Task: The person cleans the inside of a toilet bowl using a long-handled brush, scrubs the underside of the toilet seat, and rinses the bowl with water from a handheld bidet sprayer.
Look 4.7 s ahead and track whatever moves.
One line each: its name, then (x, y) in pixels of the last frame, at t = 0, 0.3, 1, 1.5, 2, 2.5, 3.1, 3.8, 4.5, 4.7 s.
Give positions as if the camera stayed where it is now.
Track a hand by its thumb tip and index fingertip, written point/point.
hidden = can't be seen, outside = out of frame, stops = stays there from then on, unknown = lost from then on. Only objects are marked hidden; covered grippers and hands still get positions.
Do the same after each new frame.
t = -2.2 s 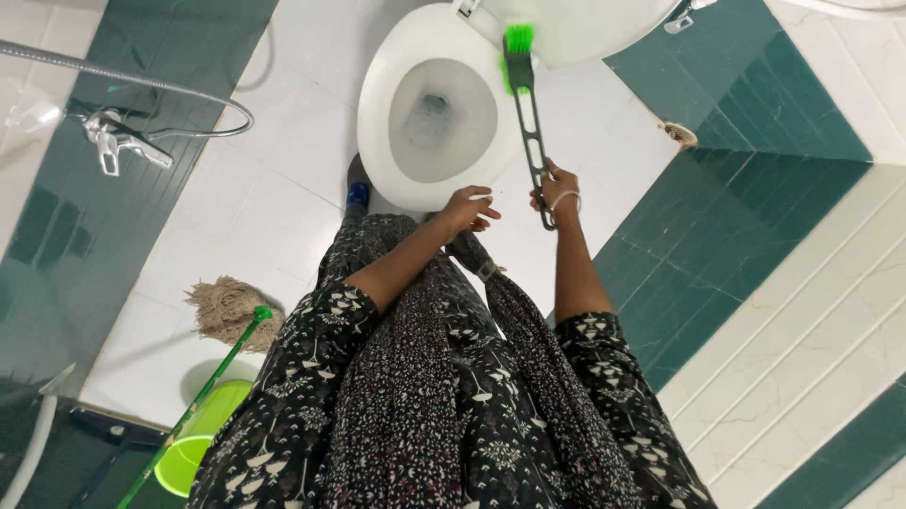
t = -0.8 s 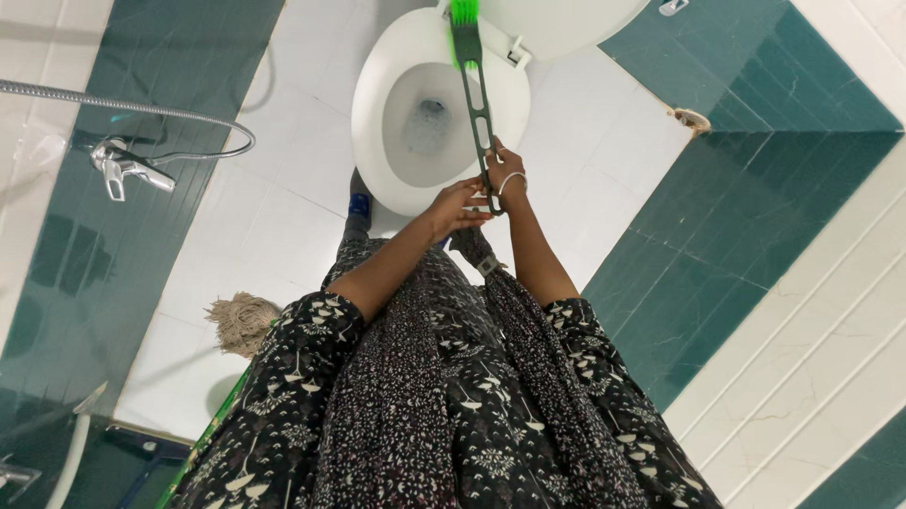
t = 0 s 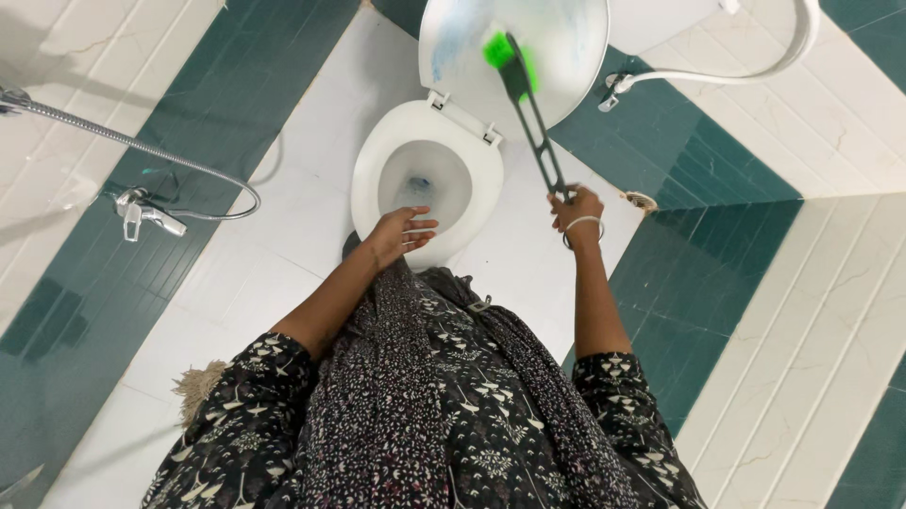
long-handled toilet brush with green bristles: (532, 119) (580, 117) (491, 76) (475, 65) (480, 71) (516, 107) (530, 113) (522, 108) (523, 112) (477, 63)
left hand: (415, 213)/(431, 212) (425, 174)/(442, 173) (483, 170)/(472, 130) (488, 153)/(458, 120) (496, 158)/(466, 116) (519, 201)/(496, 152) (535, 208)/(513, 155) (530, 200)/(505, 149) (526, 201)/(503, 152) (506, 149)/(467, 105)
right hand: (548, 197)/(560, 192) (566, 190)/(576, 187) (470, 149)/(478, 144) (460, 135)/(480, 119) (476, 128)/(489, 110) (495, 173)/(518, 157) (512, 178)/(531, 158) (507, 174)/(526, 151) (506, 171)/(524, 157) (478, 134)/(492, 114)

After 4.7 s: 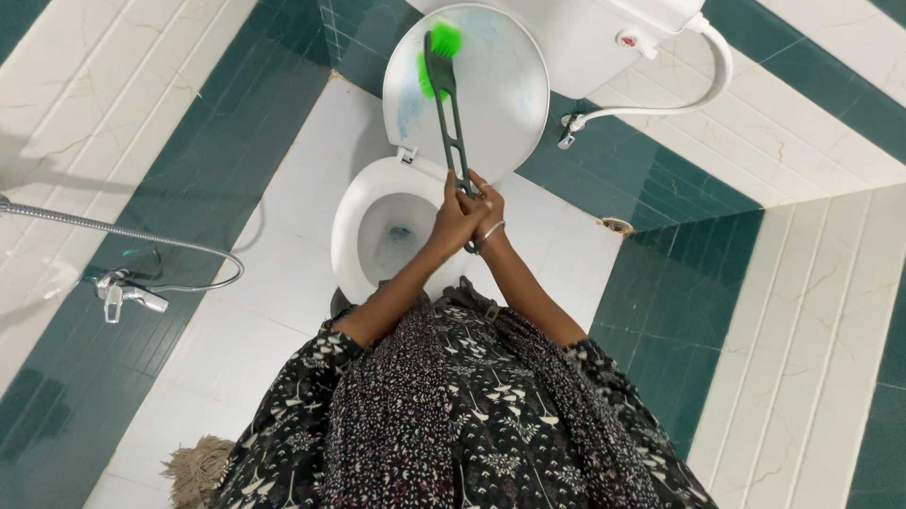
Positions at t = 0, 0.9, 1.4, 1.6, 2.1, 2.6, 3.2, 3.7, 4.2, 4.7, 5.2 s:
long-handled toilet brush with green bristles: (452, 133) (464, 135) (444, 141) (489, 149) (509, 173) (474, 222) (481, 216) (470, 190) (463, 195) (443, 182) (436, 210)
left hand: (490, 207)/(447, 171) (497, 215)/(454, 177) (481, 200)/(441, 172) (511, 239)/(473, 190) (523, 272)/(494, 217) (504, 279)/(469, 253) (530, 264)/(495, 241) (521, 238)/(499, 217) (522, 247)/(500, 223) (528, 232)/(478, 215) (512, 235)/(460, 223)
right hand: (460, 195)/(470, 174) (465, 202)/(476, 181) (453, 191)/(462, 171) (486, 221)/(498, 201) (498, 243)/(514, 223) (482, 269)/(488, 255) (499, 255)/(501, 241) (506, 236)/(501, 217) (500, 245)/(492, 224) (503, 234)/(490, 216) (480, 235)/(467, 223)

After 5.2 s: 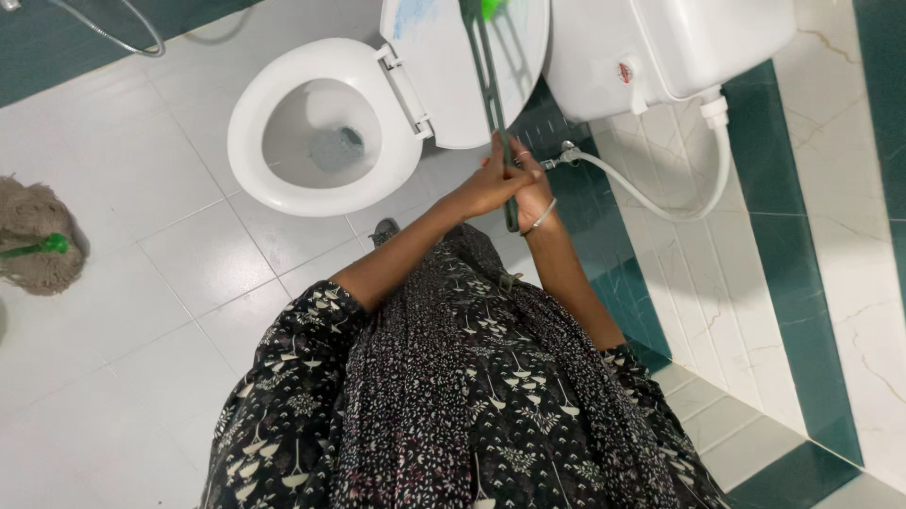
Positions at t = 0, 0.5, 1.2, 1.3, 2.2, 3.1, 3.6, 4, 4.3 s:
long-handled toilet brush with green bristles: (493, 96) (499, 105) (462, 128) (479, 100) (451, 127) (463, 131) (471, 150) (477, 109) (461, 136)
left hand: (540, 181)/(501, 128) (536, 168)/(500, 134) (512, 170)/(468, 163) (524, 162)/(479, 137) (505, 154)/(462, 155) (526, 152)/(474, 145) (530, 169)/(485, 165) (533, 162)/(486, 139) (504, 169)/(467, 165)
right hand: (511, 156)/(506, 134) (507, 161)/(498, 155) (481, 162)/(466, 159) (490, 150)/(484, 136) (479, 160)/(465, 159) (488, 156)/(478, 151) (506, 170)/(494, 165) (504, 153)/(496, 138) (486, 163)/(475, 158)

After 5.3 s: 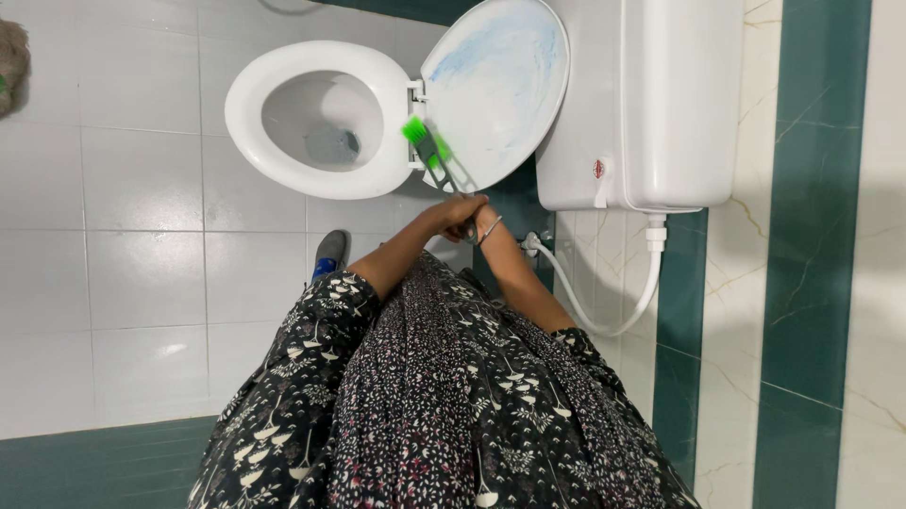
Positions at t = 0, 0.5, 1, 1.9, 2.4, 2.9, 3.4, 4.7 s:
long-handled toilet brush with green bristles: (444, 178) (445, 163) (411, 152) (408, 147) (407, 130) (428, 67) (438, 7) outside
left hand: (488, 196)/(475, 208) (484, 204)/(475, 195) (447, 201)/(438, 183) (428, 203)/(428, 189) (321, 164)/(334, 161) (297, 52)/(317, 53) outside outside
right hand: (455, 178)/(446, 182) (466, 193)/(459, 186) (439, 197)/(434, 171) (432, 197)/(433, 169) (412, 172)/(429, 149) (419, 121)/(443, 97) (406, 59)/(436, 48) (419, 39)/(447, 46)

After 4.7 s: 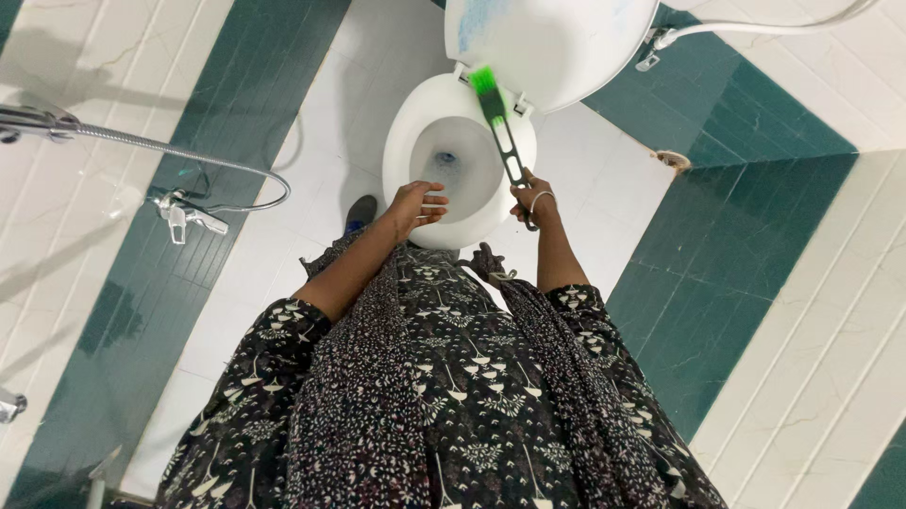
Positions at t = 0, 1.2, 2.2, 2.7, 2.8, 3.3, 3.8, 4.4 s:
long-handled toilet brush with green bristles: (507, 147) (445, 168) (421, 189) (457, 227) (464, 212) (470, 211) (445, 196) (421, 163)
left hand: (429, 188)/(440, 191) (444, 222)/(446, 214) (428, 232)/(434, 222) (456, 275)/(449, 285) (457, 267)/(458, 265) (458, 258)/(466, 248) (451, 246)/(455, 256) (434, 218)/(436, 207)
right hand: (513, 190)/(529, 174) (439, 205)/(449, 189) (428, 221)/(432, 201) (460, 261)/(456, 254) (463, 247)/(462, 239) (466, 248)/(471, 233) (449, 234)/(456, 218) (434, 212)/(439, 191)

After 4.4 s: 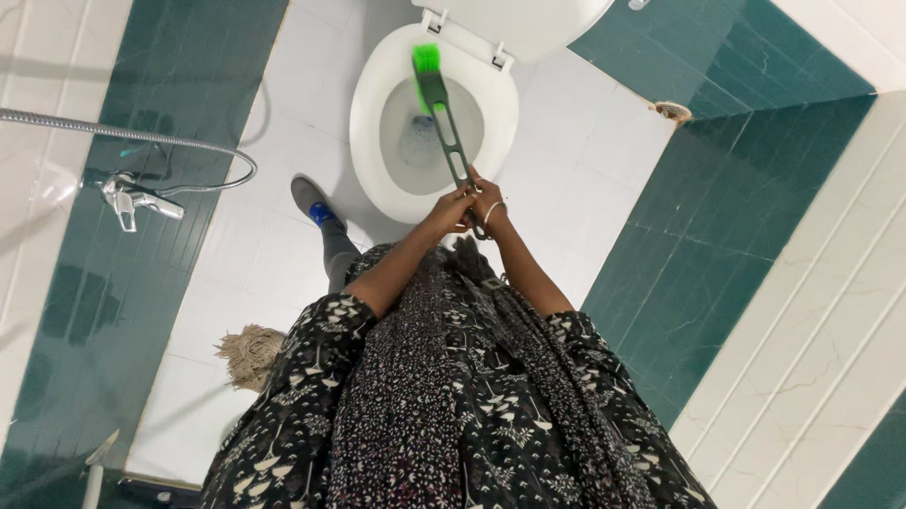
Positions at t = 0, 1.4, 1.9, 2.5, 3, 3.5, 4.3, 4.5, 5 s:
long-handled toilet brush with green bristles: (450, 141) (414, 149) (409, 178) (334, 248) (232, 417) (223, 501) (299, 361) (390, 287) (472, 218)
left hand: (471, 198)/(469, 186) (14, 98)/outside (43, 69)/outside (245, 339)/(245, 330) (304, 413)/(310, 397) (269, 485)/(270, 464) (381, 360)/(376, 338) (412, 326)/(405, 305) (414, 241)/(402, 227)
right hand: (469, 192)/(470, 169) (418, 192)/(429, 179) (416, 228)/(433, 204) (377, 233)/(368, 217) (305, 393)/(281, 373) (261, 469)/(237, 469) (397, 347)/(378, 336) (460, 304)/(451, 286) (509, 242)/(508, 227)

